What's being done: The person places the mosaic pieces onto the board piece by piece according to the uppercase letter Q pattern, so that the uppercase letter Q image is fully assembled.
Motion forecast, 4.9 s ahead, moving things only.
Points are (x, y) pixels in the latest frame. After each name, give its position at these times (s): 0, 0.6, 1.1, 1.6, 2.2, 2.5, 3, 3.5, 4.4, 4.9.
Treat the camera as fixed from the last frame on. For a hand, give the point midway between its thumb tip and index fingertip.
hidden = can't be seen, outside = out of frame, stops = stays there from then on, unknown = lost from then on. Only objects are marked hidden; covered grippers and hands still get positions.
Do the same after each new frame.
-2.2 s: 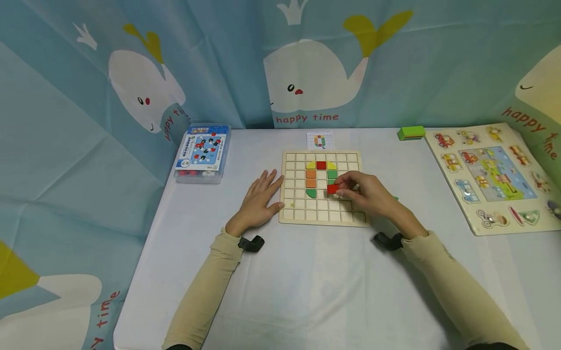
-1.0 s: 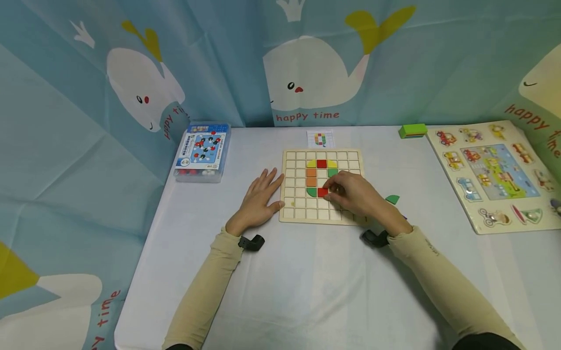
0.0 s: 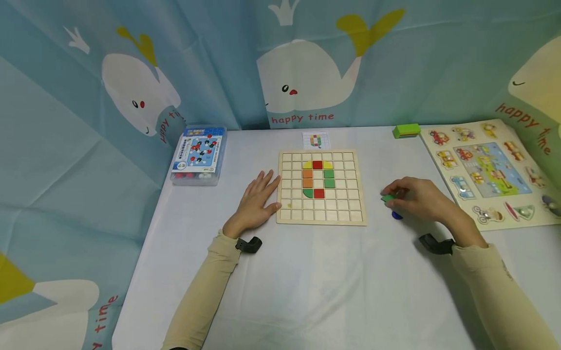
green quarter-circle mosaic tile: (387, 198) (383, 199) (382, 199) (380, 201) (377, 201) (378, 197) (374, 198) (368, 193) (349, 189) (335, 191)
right hand: (397, 200) (393, 195) (391, 202) (390, 203) (385, 202) (389, 199) (386, 199) (381, 192) (360, 188) (348, 190)

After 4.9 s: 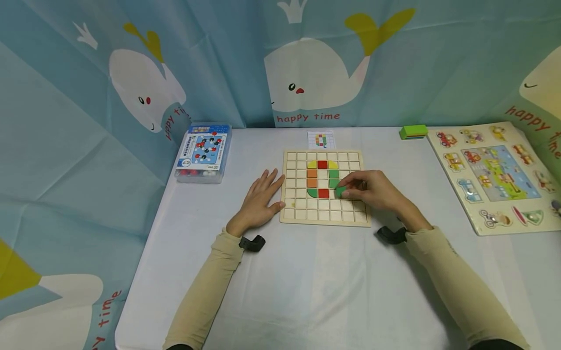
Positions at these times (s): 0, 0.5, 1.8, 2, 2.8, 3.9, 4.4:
right hand: (353, 191) (347, 193) (348, 193) (348, 193) (391, 200) (414, 221) (410, 219)

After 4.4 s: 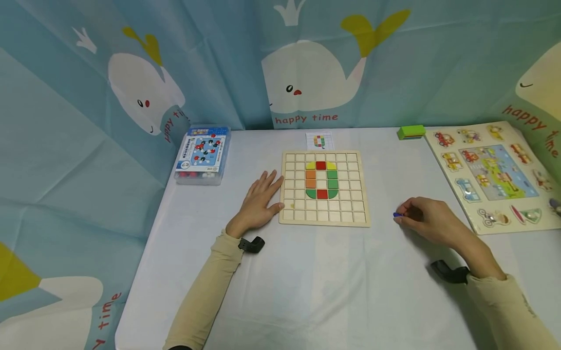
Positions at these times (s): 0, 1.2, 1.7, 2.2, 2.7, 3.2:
small dark blue mosaic piece: (398, 215) (364, 202) (348, 199) (337, 202) (334, 204) (332, 205)
right hand: (408, 219) (375, 204) (359, 204) (347, 207) stops

